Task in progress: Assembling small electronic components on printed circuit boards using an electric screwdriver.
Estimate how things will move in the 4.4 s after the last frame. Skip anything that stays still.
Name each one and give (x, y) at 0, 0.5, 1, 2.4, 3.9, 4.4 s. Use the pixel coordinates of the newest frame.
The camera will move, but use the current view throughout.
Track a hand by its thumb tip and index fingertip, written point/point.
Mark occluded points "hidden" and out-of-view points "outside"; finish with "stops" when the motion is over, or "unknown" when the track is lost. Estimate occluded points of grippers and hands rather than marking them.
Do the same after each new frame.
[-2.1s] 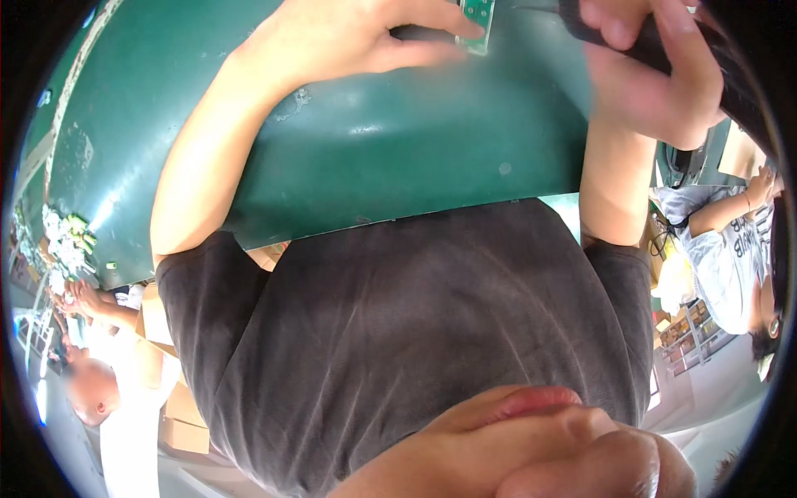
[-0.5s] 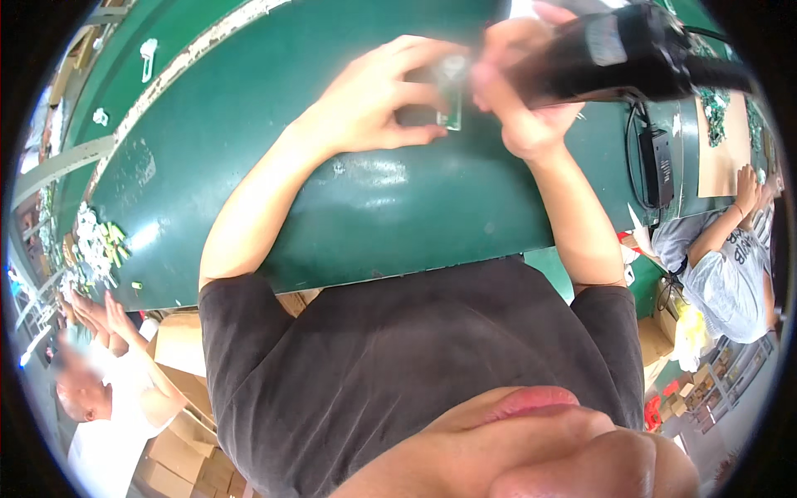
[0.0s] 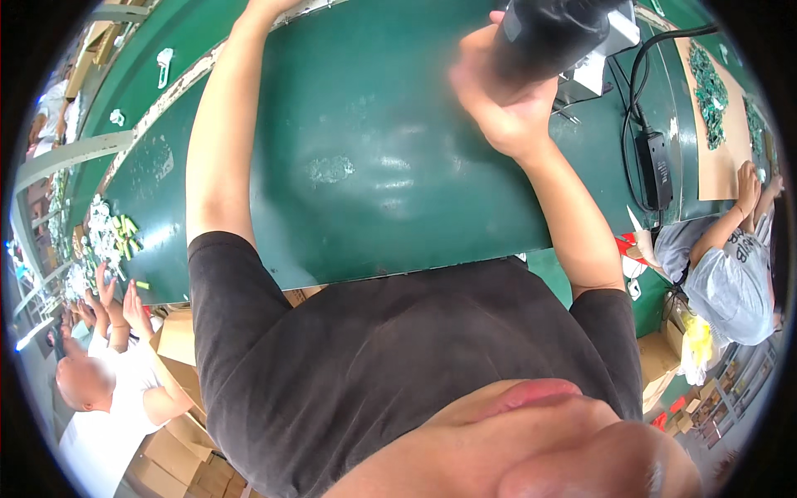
black electric screwdriver: (545, 37) (637, 77) (615, 60) (543, 62) (494, 42) (556, 66)
small green circuit board in clear housing: hidden hidden (461, 89) (466, 109) hidden hidden
left hand: outside outside (461, 119)/(458, 97) (466, 143)/(458, 124) outside (431, 37)/(424, 27)
right hand: (455, 72)/(478, 40) (570, 57)/(579, 21) (596, 30)/outside (475, 56)/outside (449, 66)/(463, 19) (494, 59)/(530, 6)

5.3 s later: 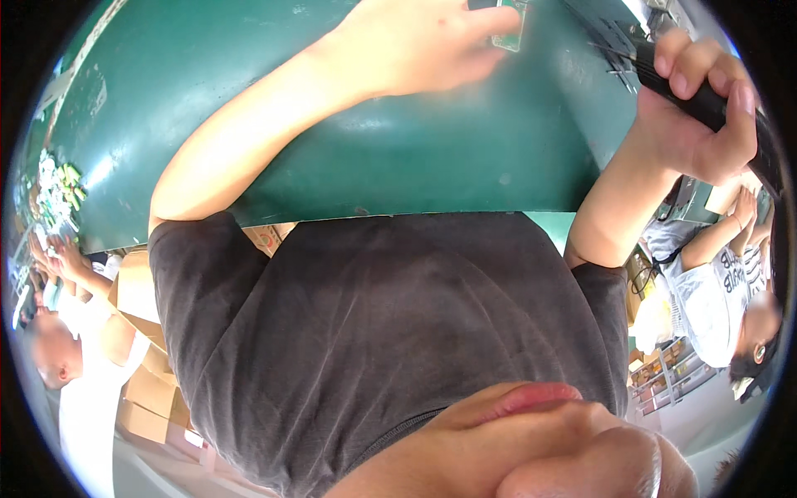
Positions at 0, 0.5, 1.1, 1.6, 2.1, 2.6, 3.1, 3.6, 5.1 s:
black electric screwdriver: (716, 110) (690, 77) (669, 50) (671, 53) (677, 62) (678, 65) (688, 76) (685, 69) (695, 82)
small green circuit board in clear housing: (509, 22) (525, 44) (522, 43) (522, 43) (523, 48) (522, 47) (521, 45) (522, 45) (527, 39)
left hand: (496, 56)/(510, 26) (508, 75)/(517, 57) (506, 74)/(512, 54) (508, 73)/(520, 46) (508, 73)/(541, 18) (503, 71)/(541, 9) (501, 69)/(539, 10) (504, 68)/(541, 10) (501, 74)/(514, 46)

